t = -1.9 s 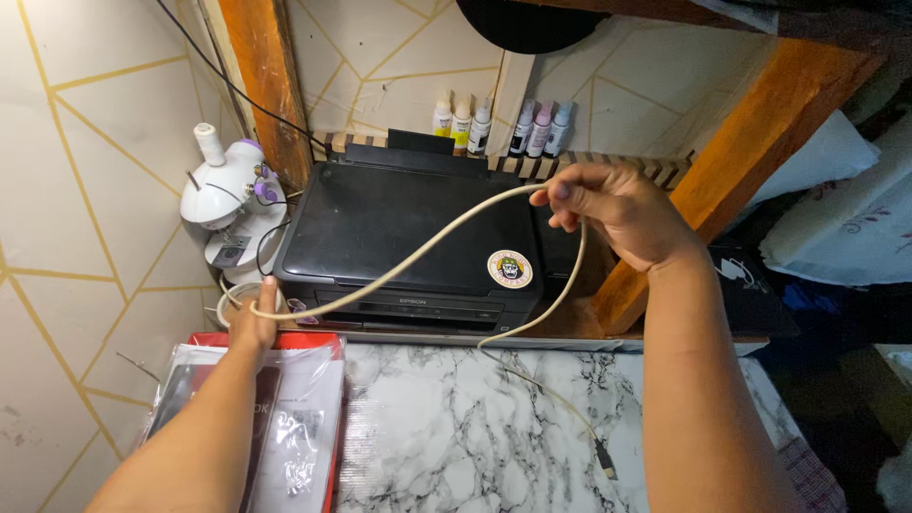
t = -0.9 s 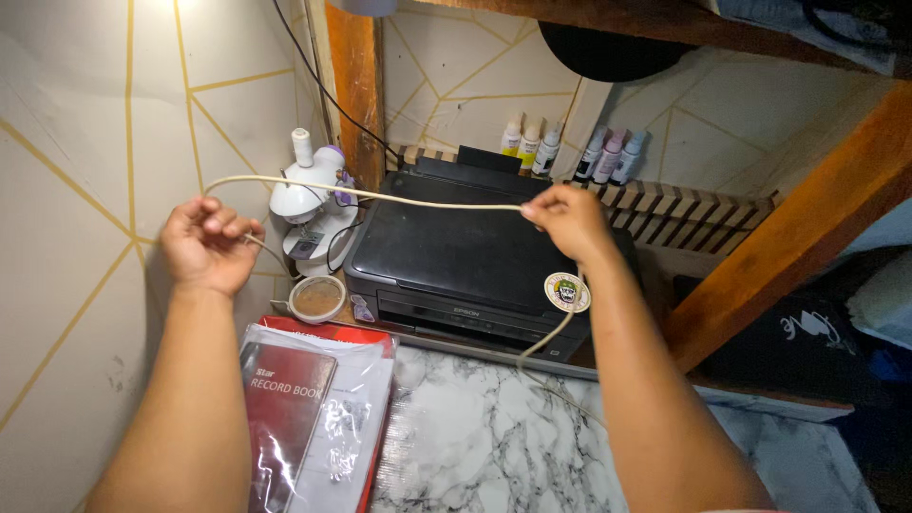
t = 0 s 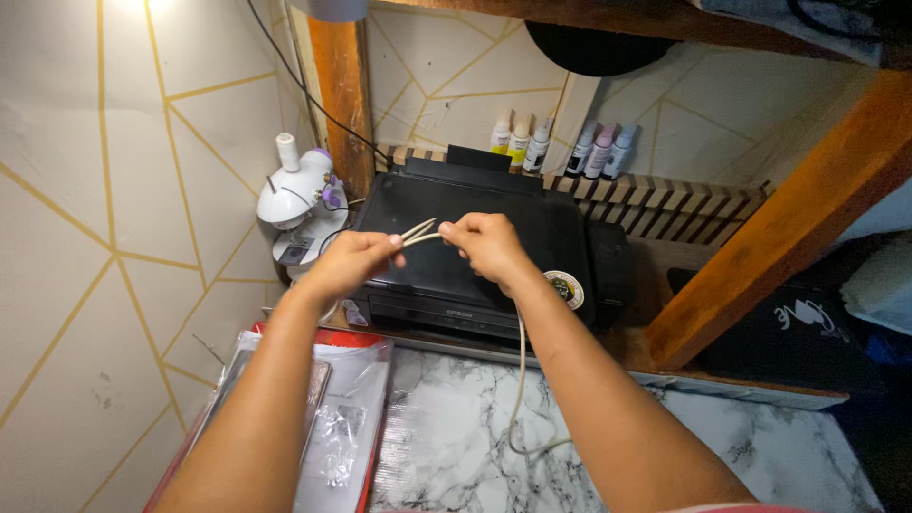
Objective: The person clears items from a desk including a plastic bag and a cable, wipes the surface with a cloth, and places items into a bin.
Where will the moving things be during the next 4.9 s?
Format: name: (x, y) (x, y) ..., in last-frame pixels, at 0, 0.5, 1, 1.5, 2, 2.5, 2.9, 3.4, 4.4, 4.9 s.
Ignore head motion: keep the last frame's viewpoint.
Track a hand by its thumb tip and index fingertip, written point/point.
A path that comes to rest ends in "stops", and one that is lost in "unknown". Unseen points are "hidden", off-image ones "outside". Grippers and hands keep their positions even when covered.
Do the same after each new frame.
beige USB cable: (423, 235) (366, 203) (376, 231) (320, 217) (330, 217) (349, 248) (337, 230) (323, 229) (342, 224) (330, 245)
left hand: (396, 240)/(396, 266) (206, 195)/(229, 191) (357, 226)/(366, 244) (249, 199)/(270, 206) (334, 224)/(346, 240) (347, 250)/(344, 274) (328, 221)/(340, 218) (305, 201)/(306, 204) (338, 219)/(338, 222) (325, 221)/(317, 224)
right hand: (445, 226)/(450, 244) (524, 249)/(528, 251) (393, 214)/(392, 234) (446, 233)/(448, 232) (345, 286)/(344, 265) (337, 268)/(339, 245) (350, 246)/(353, 200) (406, 266)/(396, 250) (458, 264)/(446, 258) (463, 262)/(452, 257)

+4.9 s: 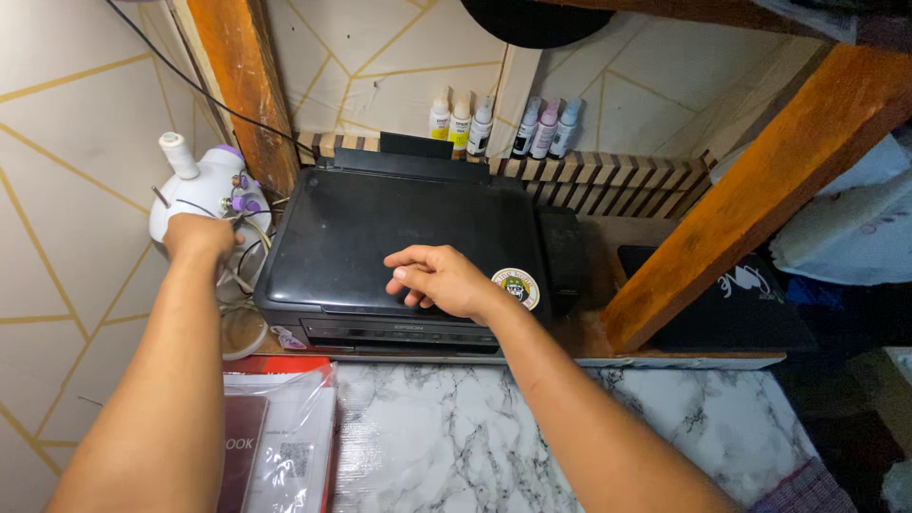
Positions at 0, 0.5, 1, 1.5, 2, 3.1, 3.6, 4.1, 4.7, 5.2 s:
beige USB cable: (242, 256) (245, 279) (255, 273) (254, 293) (238, 260) (227, 318) stops
purple plaid cloth: (801, 492) (801, 492) (801, 492) (801, 492) (801, 492) (801, 492) (801, 492) (801, 492) outside outside
left hand: (231, 229)/(221, 233) (246, 241)/(237, 246) (252, 237)/(236, 236) (277, 214)/(269, 239) (224, 221)/(220, 247) (326, 261)/(324, 256) (541, 372)/(539, 369) (729, 483)/(724, 468) (767, 504)/(750, 483) (801, 439)/(761, 394)
right hand: (400, 272)/(388, 265) (388, 270)/(376, 265) (396, 266)/(383, 261) (397, 270)/(385, 263) (397, 276)/(387, 268) (436, 331)/(430, 304) (547, 386)/(545, 363) (713, 462)/(714, 435) (753, 502)/(746, 495) (850, 430)/(809, 388)

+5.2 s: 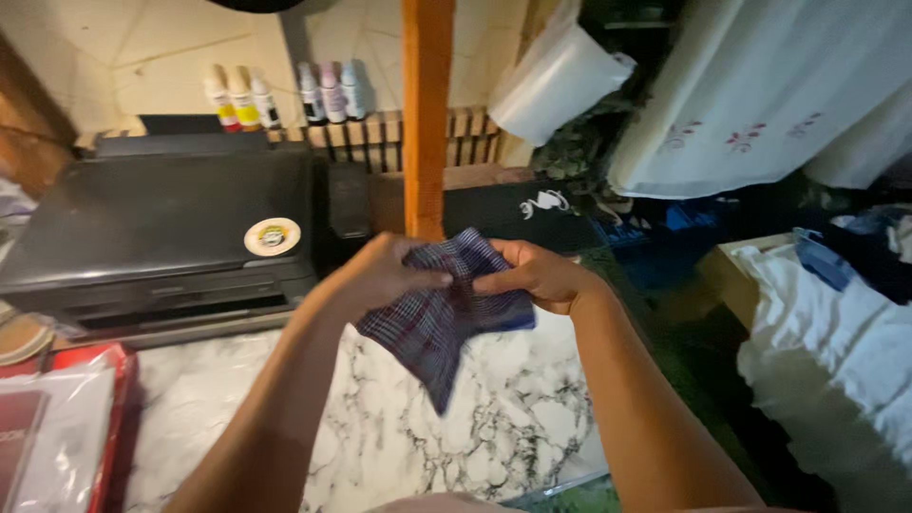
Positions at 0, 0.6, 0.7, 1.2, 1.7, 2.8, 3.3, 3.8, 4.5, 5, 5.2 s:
purple plaid cloth: (445, 306) (381, 239) (380, 213) (498, 122) (453, 242) (474, 201) (582, 196) (659, 206) (658, 169) (651, 130) (627, 108)
left hand: (444, 289)/(439, 267) (357, 219)/(368, 214) (411, 231)/(416, 231) (465, 208)/(468, 201) (393, 205)/(396, 196) (459, 194)/(450, 191) (558, 188)/(544, 189) (616, 222)/(617, 206) (650, 181)/(636, 161) (618, 149)/(602, 135) (595, 127)/(580, 115)
right hand: (484, 272)/(466, 250) (425, 185)/(389, 228) (435, 191)/(402, 202) (534, 87)/(523, 82) (453, 248)/(442, 244) (476, 186)/(465, 173) (578, 175)/(559, 159) (647, 186)/(635, 188) (623, 145)/(608, 148) outside outside/(568, 6)

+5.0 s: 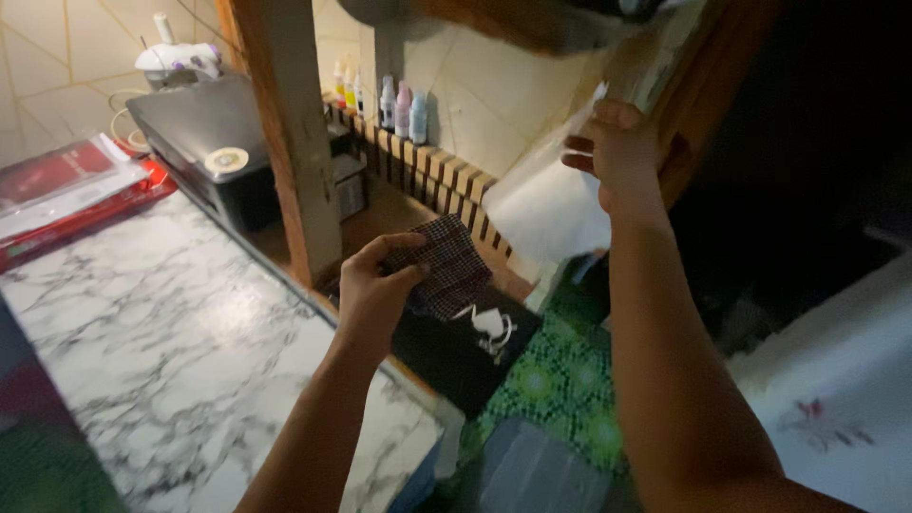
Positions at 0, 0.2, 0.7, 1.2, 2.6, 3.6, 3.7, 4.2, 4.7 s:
purple plaid cloth: (442, 266) (458, 234) (458, 167) (414, 194) (425, 213) (449, 164) (451, 170) (446, 169) (473, 169)
translucent white plastic bag: (553, 202) (558, 206) (538, 176) (307, 305) (312, 337) stops
left hand: (425, 269)/(422, 241) (439, 233)/(436, 211) (436, 167)/(435, 144) (390, 175)/(395, 158) (425, 230)/(424, 200) (431, 227)/(427, 212) (431, 227)/(428, 213) (438, 230)/(434, 218) (437, 234)/(435, 221)
right hand: (592, 116)/(598, 101) (590, 111)/(592, 118) (561, 72)/(553, 83) (392, 241)/(391, 252) (424, 223)/(424, 198) (452, 169)/(448, 162) (451, 177)/(443, 169) (451, 176)/(439, 159) (471, 172)/(466, 164)

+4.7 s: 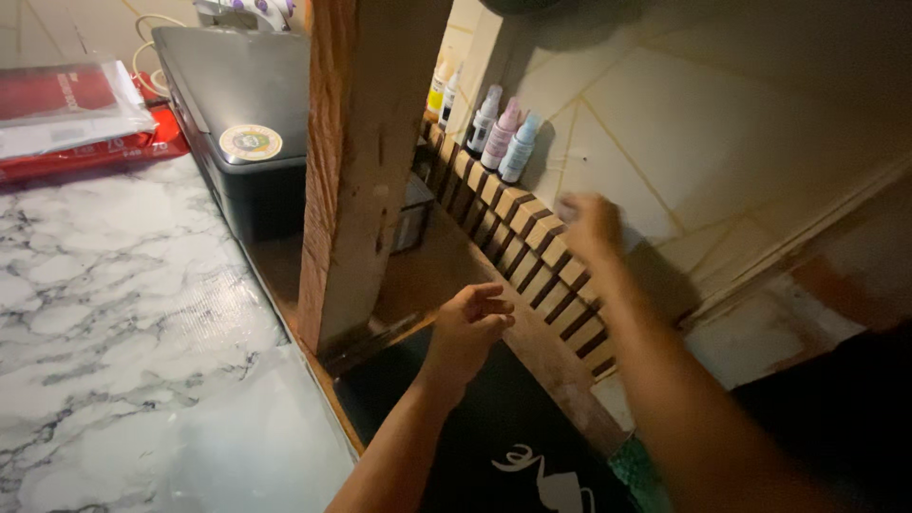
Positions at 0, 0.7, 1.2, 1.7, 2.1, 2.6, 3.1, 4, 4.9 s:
purple plaid cloth: (570, 211) (609, 263) (584, 265) (527, 264) (642, 297) (640, 280) (671, 321) (656, 316) (490, 195)
left hand: (502, 317)/(502, 291) (527, 322)/(531, 294) (550, 343)/(543, 316) (550, 284)/(541, 274) (637, 319)/(636, 292) (648, 320)/(648, 303) (669, 313)/(684, 308) (656, 299)/(652, 295) (444, 336)/(450, 317)
right hand: (566, 215)/(561, 200) (601, 268)/(607, 260) (605, 288)/(605, 284) (583, 338)/(573, 336) (545, 377)/(542, 368) (553, 390)/(549, 382) (547, 380)/(545, 371) (551, 380)/(551, 363) (497, 192)/(500, 173)

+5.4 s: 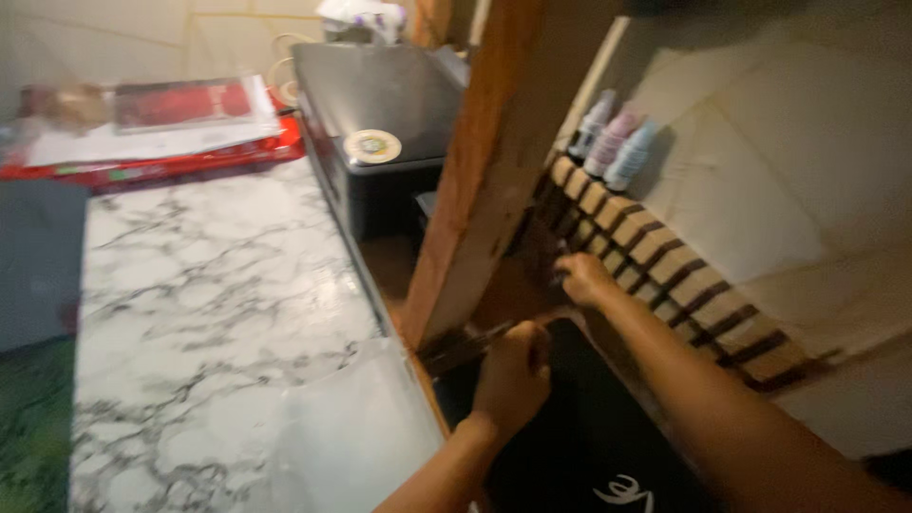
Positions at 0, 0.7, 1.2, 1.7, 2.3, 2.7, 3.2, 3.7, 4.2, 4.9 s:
purple plaid cloth: (561, 266) (591, 297) (586, 287) (568, 267) (579, 275) (498, 313) (481, 339) (500, 272) (494, 335) (490, 350)
slim pen: (473, 338) (473, 338) (473, 338) (473, 338) (473, 338) (458, 357) (399, 337) (402, 382) (442, 401) (451, 453)
left hand: (542, 357)/(548, 345) (544, 358)/(545, 345) (545, 359)/(547, 350) (567, 362)/(569, 350) (490, 376)/(480, 344) (462, 396)/(452, 374) (411, 382)/(403, 381) (431, 422)/(436, 423) (461, 459)/(447, 447) outside
right hand: (566, 272)/(552, 265) (613, 302)/(591, 286) (598, 308)/(582, 289) (581, 277)/(563, 257) (590, 285)/(576, 265) (512, 314)/(491, 312) (492, 348)/(479, 335) (521, 268)/(518, 246) (510, 327)/(490, 322) (467, 357)/(477, 352)

